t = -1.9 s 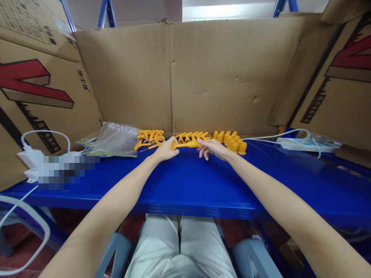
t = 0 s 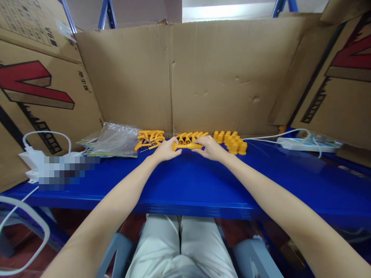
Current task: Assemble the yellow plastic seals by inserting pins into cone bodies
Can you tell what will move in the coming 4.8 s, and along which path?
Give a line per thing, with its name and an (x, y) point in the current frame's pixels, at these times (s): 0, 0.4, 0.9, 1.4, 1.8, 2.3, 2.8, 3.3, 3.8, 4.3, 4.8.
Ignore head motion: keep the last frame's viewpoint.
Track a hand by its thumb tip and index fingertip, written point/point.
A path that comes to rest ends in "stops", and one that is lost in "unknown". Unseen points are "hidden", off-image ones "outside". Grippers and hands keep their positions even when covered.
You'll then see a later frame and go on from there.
yellow plastic seal with T-handle: (188, 146) (188, 146) (189, 146) (189, 146) (189, 146) (189, 146) (189, 146) (189, 146) (188, 130) (176, 134) (178, 135)
left hand: (181, 151)/(177, 146) (182, 150)/(178, 146) (183, 150)/(178, 146) (184, 151)/(181, 145) (183, 150)/(179, 145) (183, 150)/(180, 144) (180, 149)/(180, 144) (181, 149)/(179, 143) (169, 144)/(168, 139) (166, 145)/(166, 147) (166, 146)/(167, 148)
right hand: (192, 150)/(191, 146) (191, 149)/(193, 149) (191, 150)/(191, 146) (191, 147)/(196, 150) (192, 150)/(195, 147) (191, 145)/(196, 150) (191, 145)/(197, 149) (191, 144)/(195, 148) (191, 127)/(191, 126) (176, 143)/(172, 140) (174, 143)/(172, 141)

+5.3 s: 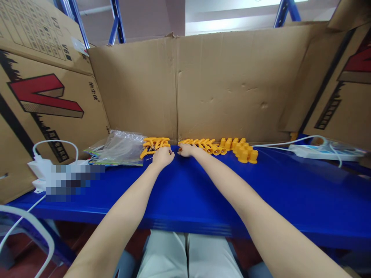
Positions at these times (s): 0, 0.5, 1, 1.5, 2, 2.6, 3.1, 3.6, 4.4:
yellow T-handle pin: (146, 152) (146, 152) (146, 152) (146, 152) (145, 152) (144, 153) (151, 141) (159, 144) (176, 156)
yellow cone body: (243, 156) (243, 156) (243, 156) (233, 156) (230, 155) (230, 156) (230, 157) (220, 157) (203, 157)
left hand: (173, 153)/(172, 155) (172, 153)/(172, 155) (172, 154)/(172, 155) (174, 155)/(174, 156) (155, 152)/(152, 147) (151, 156)/(150, 152) (154, 143)/(153, 141) (162, 146)/(161, 143) (176, 158)/(177, 154)
right hand: (179, 154)/(177, 147) (234, 136)/(239, 135) (243, 155)/(244, 154) (230, 153)/(232, 155) (228, 150)/(229, 154) (226, 150)/(228, 157) (225, 151)/(228, 158) unknown

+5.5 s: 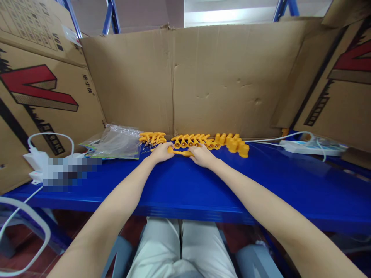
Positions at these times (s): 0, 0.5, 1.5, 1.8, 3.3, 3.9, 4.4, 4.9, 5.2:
yellow cone body: (187, 154) (187, 152) (189, 149) (190, 149) stops
left hand: (172, 154)/(173, 150) (172, 153)/(173, 149) (174, 152)/(174, 147) (174, 152)/(174, 148) (179, 152)/(174, 146) stops
right hand: (191, 157)/(189, 154) (190, 155)/(188, 153) (189, 148)/(190, 150) (192, 149)/(192, 147) (194, 139)/(196, 153) (192, 148)/(193, 149) (193, 143)/(195, 150) stops

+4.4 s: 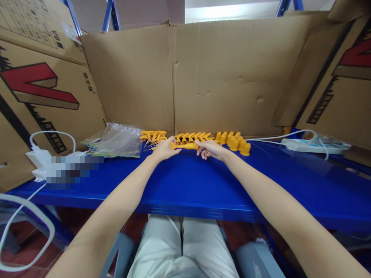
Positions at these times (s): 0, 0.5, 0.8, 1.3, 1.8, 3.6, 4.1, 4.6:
yellow T-handle pin: (176, 146) (176, 146) (175, 146) (201, 123) (207, 131) (212, 133) stops
yellow cone body: (192, 146) (192, 146) (192, 145) (214, 127) (214, 137) (216, 139) stops
left hand: (180, 150)/(176, 144) (181, 150)/(175, 144) (181, 149)/(175, 144) (182, 149)/(181, 143) (179, 150)/(180, 150) (98, 162)/(84, 150) (103, 148)/(95, 139) (158, 148)/(159, 146)
right hand: (194, 141)/(196, 148) (194, 140)/(196, 147) (194, 139)/(196, 146) (214, 126)/(215, 126) (213, 140)/(212, 134) (228, 134)/(226, 129) (230, 135)/(228, 129) (244, 138)/(245, 135)

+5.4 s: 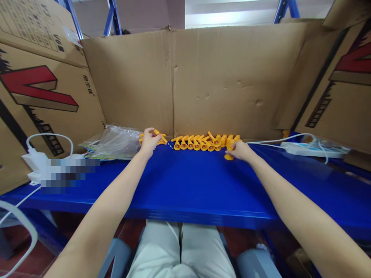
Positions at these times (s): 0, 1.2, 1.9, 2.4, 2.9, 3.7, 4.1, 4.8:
yellow T-handle pin: (159, 137) (163, 141) (163, 141) (173, 143) (175, 150) stops
yellow cone body: (230, 152) (194, 151) stops
left hand: (161, 136)/(155, 129) (173, 139)/(168, 138) (171, 138)/(167, 137) (176, 140)/(171, 137) (179, 157)/(180, 142) (175, 155)/(177, 150) stops
right hand: (226, 152)/(230, 152) (194, 155)/(192, 150) (193, 156)/(190, 150) (193, 155)/(191, 150) (194, 154)/(191, 148) (195, 155)/(193, 145) (194, 147)/(200, 156) (194, 150)/(197, 151)

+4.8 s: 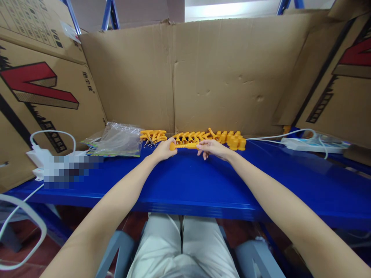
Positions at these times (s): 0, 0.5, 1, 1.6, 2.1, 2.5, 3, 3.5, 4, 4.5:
left hand: (176, 151)/(176, 146) (180, 151)/(177, 145) (180, 150)/(176, 146) (181, 151)/(177, 146) (183, 151)/(177, 147) stops
right hand: (195, 146)/(197, 147) (198, 135)/(200, 150) (195, 146)/(196, 145) (196, 140)/(200, 149) (194, 149)/(192, 144) (194, 152)/(194, 147) (193, 150)/(198, 151) stops

